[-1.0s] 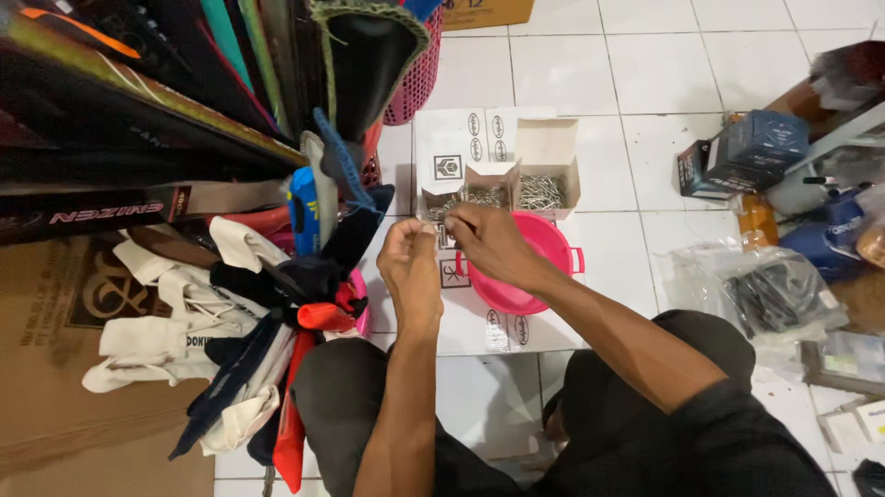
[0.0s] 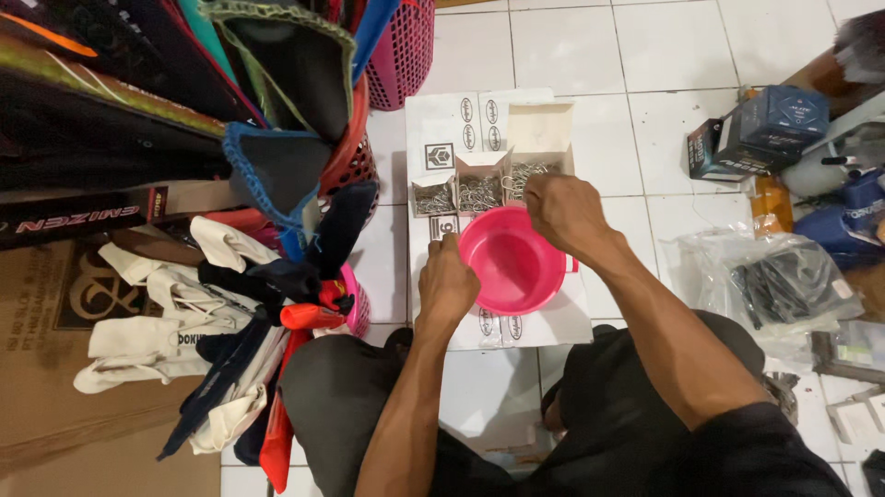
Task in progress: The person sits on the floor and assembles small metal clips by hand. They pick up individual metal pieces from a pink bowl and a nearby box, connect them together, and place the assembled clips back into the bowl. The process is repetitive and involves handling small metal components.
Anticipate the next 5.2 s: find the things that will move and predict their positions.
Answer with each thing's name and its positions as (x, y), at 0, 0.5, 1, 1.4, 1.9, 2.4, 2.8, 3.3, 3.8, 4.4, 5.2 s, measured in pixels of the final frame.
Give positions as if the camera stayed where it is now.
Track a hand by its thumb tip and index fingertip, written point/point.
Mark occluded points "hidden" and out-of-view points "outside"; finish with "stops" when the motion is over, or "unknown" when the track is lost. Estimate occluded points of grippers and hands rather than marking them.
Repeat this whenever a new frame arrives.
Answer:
pink plastic bowl: (510, 260) (515, 281) (515, 283) (517, 294) (516, 295) (519, 295) (515, 301) (516, 308) (516, 308) (497, 321) (456, 306)
left hand: (466, 272)/(459, 245) (463, 252)/(453, 237) (474, 264)/(466, 249) (468, 281)/(475, 264) (467, 279)/(476, 265) (468, 280)/(476, 263) (467, 279)/(478, 264) (467, 281)/(482, 267) (467, 283)/(480, 266) (447, 288)/(465, 282) (405, 276)/(425, 264)
right hand: (530, 198)/(534, 203) (502, 205)/(513, 204) (503, 201)/(512, 206) (480, 216)/(483, 221) (478, 203)/(482, 206) (489, 193)/(483, 192) (479, 218)/(480, 220) (490, 221)/(487, 222) (539, 208)/(535, 209) (533, 261)/(522, 260) (478, 302)/(453, 274)

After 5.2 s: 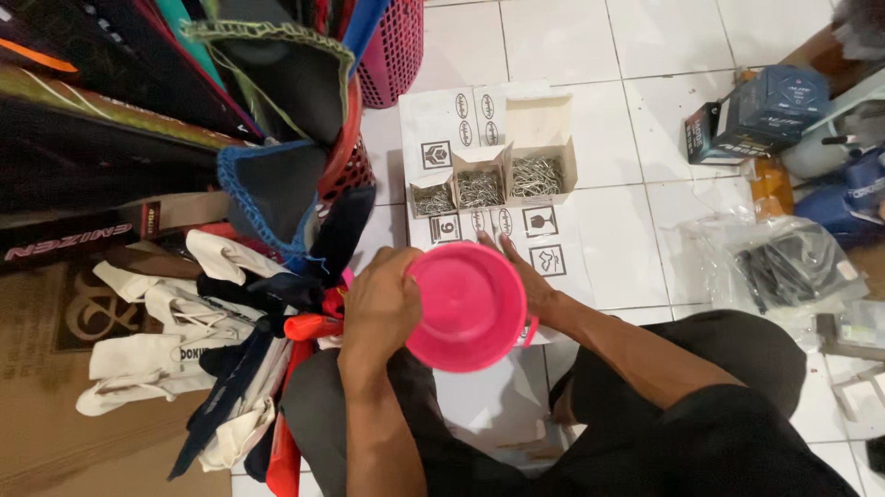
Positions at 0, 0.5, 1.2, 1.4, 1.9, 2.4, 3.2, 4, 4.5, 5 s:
pink plastic bowl: (460, 306) (448, 263) (489, 262) stops
left hand: (407, 279)/(426, 265) (387, 260)/(392, 239) (439, 259)/(447, 244) (437, 234)/(420, 218) (417, 187)/(407, 172) (407, 173)/(415, 170) (416, 174)/(400, 169) (466, 192)/(458, 200) (461, 195)/(462, 194) (459, 195)/(460, 199)
right hand: (480, 299)/(454, 272) (500, 298)/(499, 257) (611, 209)/(614, 197) (592, 197)/(590, 183) (534, 190)/(531, 177) (523, 194)/(519, 182) (516, 176)/(515, 176) (568, 152)/(572, 154) (565, 168)/(573, 166) (567, 160)/(583, 148)

